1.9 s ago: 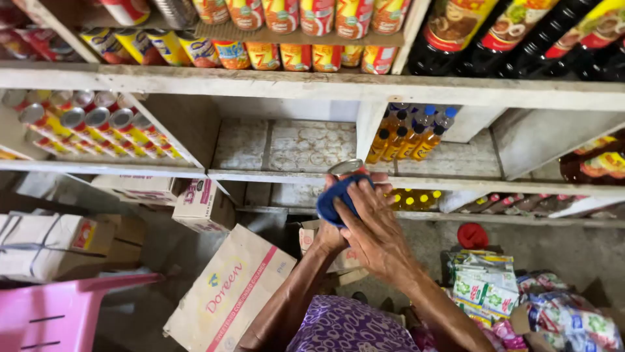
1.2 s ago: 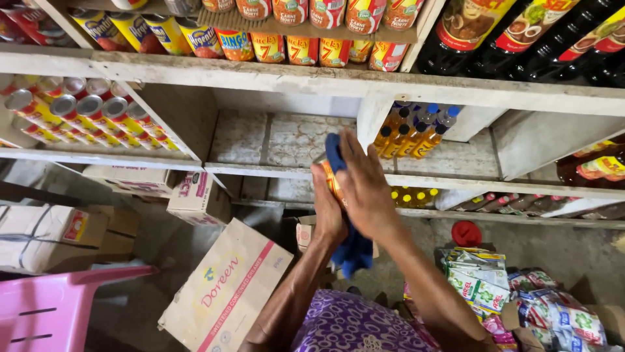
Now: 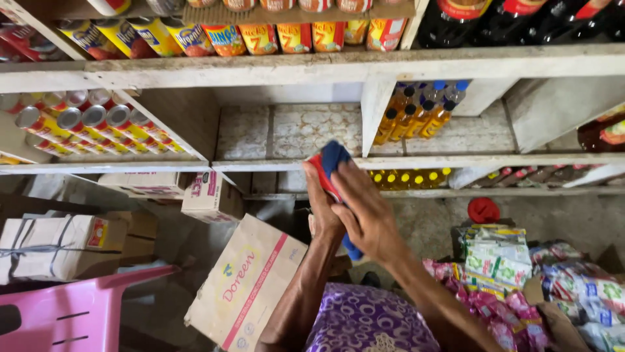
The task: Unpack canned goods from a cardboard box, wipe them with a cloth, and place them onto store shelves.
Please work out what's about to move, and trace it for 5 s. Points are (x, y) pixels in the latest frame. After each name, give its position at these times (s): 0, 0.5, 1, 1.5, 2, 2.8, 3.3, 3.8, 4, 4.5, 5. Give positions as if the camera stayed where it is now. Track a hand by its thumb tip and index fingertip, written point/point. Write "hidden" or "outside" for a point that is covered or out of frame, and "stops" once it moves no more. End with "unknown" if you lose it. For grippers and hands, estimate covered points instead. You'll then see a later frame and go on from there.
orange Lucky 7 can: (323, 174) (347, 178) (349, 175) (342, 169) (341, 150) (360, 170) (360, 174) (357, 153) (361, 170) (351, 162) (354, 167)
blue cloth: (338, 176) (366, 192) (365, 206) (352, 174) (354, 208) (373, 215) (369, 195) (364, 196) (378, 219) (368, 191) (384, 203)
left hand: (306, 164)/(325, 154) (324, 172)/(341, 169) (324, 163)/(338, 159) (336, 156)/(332, 142) (340, 145)/(340, 140) (342, 157)/(365, 163) (352, 152)/(359, 141) (349, 142)/(358, 142) (348, 154)/(357, 156) (327, 139)/(353, 145) (334, 144)/(358, 151)
right hand: (336, 206)/(333, 179) (359, 152)/(344, 128) (362, 144)/(349, 116) (353, 169)/(354, 132) (350, 191)/(354, 162) (379, 163)/(376, 134) (372, 175)/(372, 143) (367, 192)/(371, 159) (383, 164)/(376, 145) (377, 200)/(367, 179) (380, 200)/(368, 185)

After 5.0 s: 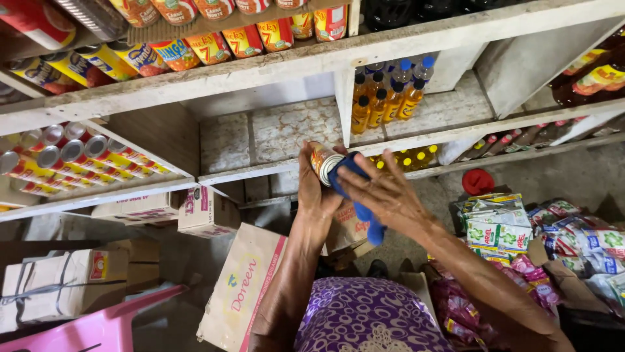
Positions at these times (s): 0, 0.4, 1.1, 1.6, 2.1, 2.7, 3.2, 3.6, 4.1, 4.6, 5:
orange Lucky 7 can: (325, 162) (323, 165) (330, 192) (328, 193) (314, 182) (291, 186) (285, 183) (283, 187) (287, 190) (283, 175) (293, 194)
blue cloth: (357, 194) (355, 201) (370, 179) (346, 224) (333, 203) (311, 232) (290, 214) (299, 227) (293, 210) (291, 190) (309, 222)
left hand: (302, 143)/(326, 146) (295, 143)/(320, 145) (348, 189)/(331, 161) (343, 188)/(329, 163) (324, 184)/(308, 159) (308, 192)/(285, 170) (302, 190)/(280, 169) (294, 188)/(274, 170) (308, 187)/(280, 168) (250, 176)/(279, 165) (272, 176)/(290, 163)
right hand: (354, 191)/(338, 178) (351, 194)/(336, 183) (338, 196)/(333, 193) (337, 201)/(320, 186) (335, 204)/(324, 193) (296, 210)/(280, 199) (286, 211)/(272, 200) (288, 216)/(275, 203) (290, 194)/(276, 181) (292, 219)/(278, 209) (282, 173)/(265, 146)

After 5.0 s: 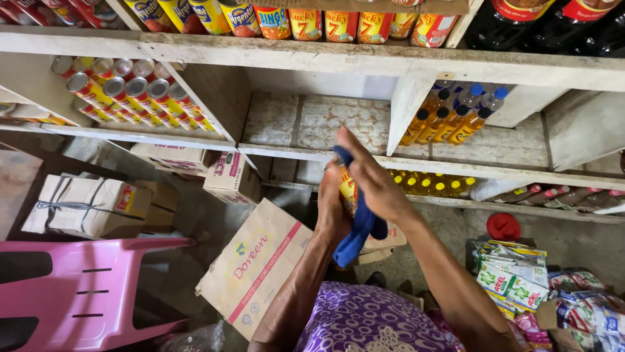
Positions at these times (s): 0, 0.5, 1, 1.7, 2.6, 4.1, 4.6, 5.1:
orange Lucky 7 can: (348, 188) (361, 190) (345, 161) (356, 182) (359, 196) (337, 168) (335, 149) (287, 69)
blue cloth: (359, 220) (375, 217) (357, 202) (376, 193) (367, 204) (368, 191) (352, 191) (343, 149)
left hand: (336, 164)/(352, 158) (339, 166)/(347, 156) (330, 152)/(333, 143) (340, 161)/(346, 154) (345, 166)/(361, 168) (293, 153)/(331, 144) (310, 129)/(333, 128) (288, 74)/(275, 33)
right hand: (351, 165)/(337, 134) (365, 156)/(356, 124) (349, 188)/(362, 148) (382, 168)/(385, 145) (365, 179)/(356, 136) (364, 203)/(358, 206) (353, 205)/(347, 187) (319, 105)/(323, 75)

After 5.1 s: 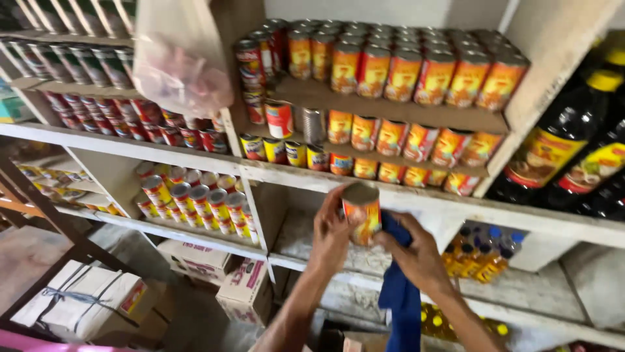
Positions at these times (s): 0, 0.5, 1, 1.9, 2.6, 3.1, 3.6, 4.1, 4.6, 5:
orange Lucky 7 can: (361, 212) (318, 77) (316, 71) (324, 86) hidden hidden hidden hidden hidden hidden
blue cloth: (398, 279) (341, 169) (342, 194) (368, 248) outside outside outside outside outside outside
left hand: (364, 217)/(353, 187) (329, 85)/(310, 60) (323, 83)/(304, 63) (298, 85)/(300, 73) outside outside outside outside outside outside
right hand: (379, 239)/(381, 217) (327, 96)/(333, 90) (327, 99)/(330, 79) (385, 216)/(379, 215) outside outside outside outside outside outside

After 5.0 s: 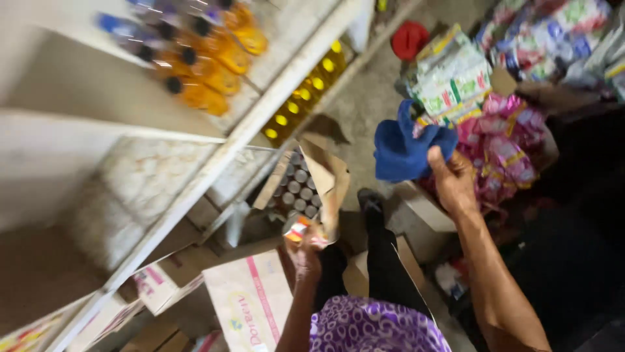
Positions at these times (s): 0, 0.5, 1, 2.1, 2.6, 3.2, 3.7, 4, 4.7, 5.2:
blue cloth: (410, 149) (301, 218) (268, 220) (239, 253) (221, 221) (119, 294) (183, 239) (165, 273) (177, 315) (162, 294)
orange Lucky 7 can: (301, 231) (249, 292) (119, 328) (170, 298) (146, 306) (97, 318) (48, 330) (48, 342) (93, 333) (92, 346)
left hand: (311, 229)/(301, 226) (291, 331)/(266, 276) (145, 349)/(75, 319) (196, 303)/(120, 292) (160, 323)/(107, 290) (106, 345)/(68, 308) outside/(8, 337) outside outside/(47, 314) outside/(38, 329)
right hand: (434, 151)/(429, 157) (301, 212)/(309, 222) (294, 214)/(273, 190) (249, 278)/(233, 268) (262, 242)/(251, 238) (114, 334)/(148, 311) (159, 234)/(165, 220) (144, 290)/(159, 259) (86, 296)/(106, 284) (118, 295)/(126, 276)

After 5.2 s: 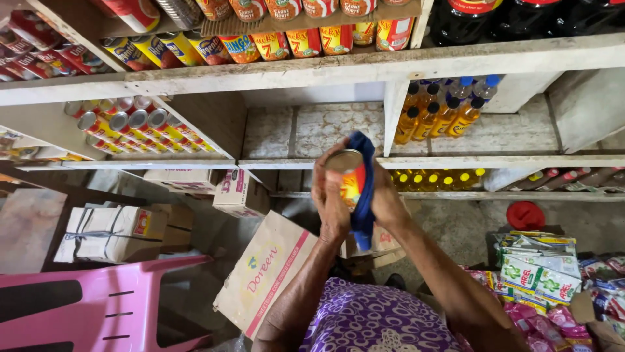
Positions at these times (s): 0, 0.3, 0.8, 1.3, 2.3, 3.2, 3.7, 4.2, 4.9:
blue cloth: (363, 191) (363, 193) (361, 200) (359, 217) (364, 206) (360, 200) (374, 201) (367, 219) (366, 185)
orange Lucky 7 can: (347, 177) (342, 166) (343, 173) (343, 184) (346, 183) (342, 192) (348, 198) (342, 200) (322, 177)
left hand: (331, 170)/(340, 145) (330, 166)/(343, 146) (322, 168)/(334, 147) (326, 175)/(337, 154) (343, 178)/(346, 157) (328, 181)/(352, 163) (371, 222)/(348, 173) (344, 202)/(341, 170) (301, 161)/(327, 160)
right hand: (359, 168)/(346, 164) (353, 189)/(348, 178) (355, 191)/(350, 189) (360, 177)/(348, 176) (364, 189)/(363, 179) (357, 188)/(344, 191) (370, 201)/(361, 186) (382, 179)/(368, 168) (348, 180)/(347, 169)

